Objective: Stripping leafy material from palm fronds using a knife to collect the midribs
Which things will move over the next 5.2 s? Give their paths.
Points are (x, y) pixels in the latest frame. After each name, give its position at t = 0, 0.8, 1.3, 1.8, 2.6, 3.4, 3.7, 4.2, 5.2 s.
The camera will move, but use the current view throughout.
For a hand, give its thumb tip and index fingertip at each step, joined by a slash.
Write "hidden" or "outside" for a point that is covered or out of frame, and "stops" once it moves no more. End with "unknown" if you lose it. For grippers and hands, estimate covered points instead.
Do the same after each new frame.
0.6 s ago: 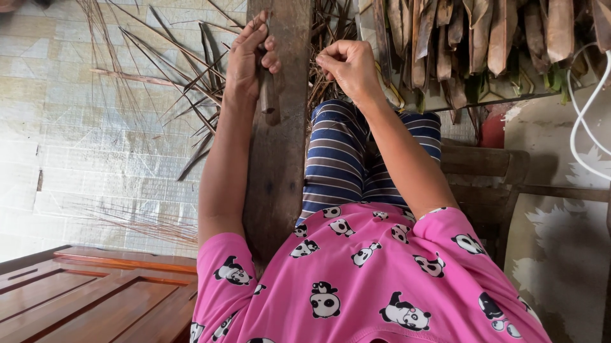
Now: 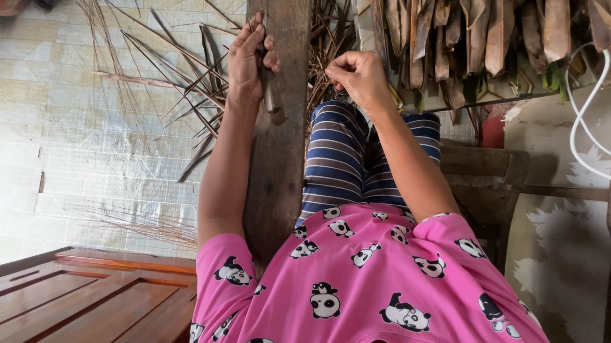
wooden-handled knife: (264, 63) (286, 72) (290, 72) (260, 59) (296, 77) (255, 58) (296, 76) (295, 75) (282, 72)
thin palm midrib: (325, 71) (321, 36) (317, 47) (330, 61) (322, 49) (331, 54) (324, 43) (321, 46) (328, 45)
left hand: (258, 28)/(259, 16) (291, 40)/(300, 24) (296, 44)/(305, 35) (251, 24)/(255, 11) (304, 51)/(313, 41) (239, 23)/(240, 6) (305, 52)/(316, 38) (303, 51)/(313, 41) (289, 37)/(298, 23)
right hand: (327, 72)/(327, 74) (323, 36)/(323, 38) (320, 49)/(319, 49) (333, 64)/(333, 66) (325, 48)/(327, 54) (334, 53)/(335, 59) (327, 44)/(330, 45) (323, 49)/(325, 51) (328, 49)/(330, 48)

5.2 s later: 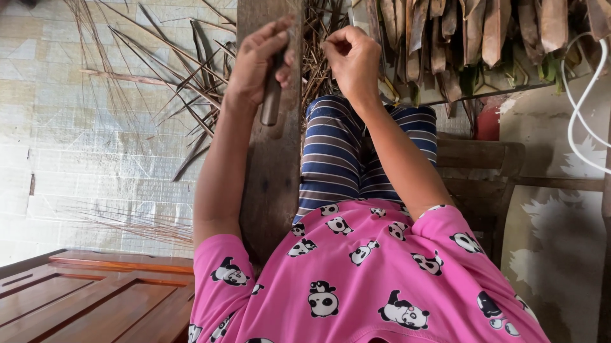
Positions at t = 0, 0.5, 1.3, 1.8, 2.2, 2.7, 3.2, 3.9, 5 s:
wooden-handled knife: (278, 69) (291, 73) (251, 57) (287, 69) (260, 59) (297, 75) (291, 73) (271, 67) (265, 66)
thin palm midrib: (324, 41) (317, 43) (319, 50) (314, 45) (325, 57) (322, 38) (319, 40) (321, 43) (323, 57)
left hand: (284, 33)/(293, 18) (301, 47)/(308, 36) (239, 17)/(247, 6) (293, 41)/(303, 28) (254, 19)/(257, 5) (306, 49)/(314, 36) (302, 48)/(309, 37) (272, 27)/(279, 17) (262, 32)/(265, 20)
right hand: (324, 45)/(326, 45) (319, 45)/(319, 44) (322, 52)/(323, 51) (316, 51)/(318, 45) (327, 61)/(327, 59) (320, 39)/(319, 40) (320, 43)/(318, 42) (321, 45)/(324, 50) (326, 59)/(327, 63)

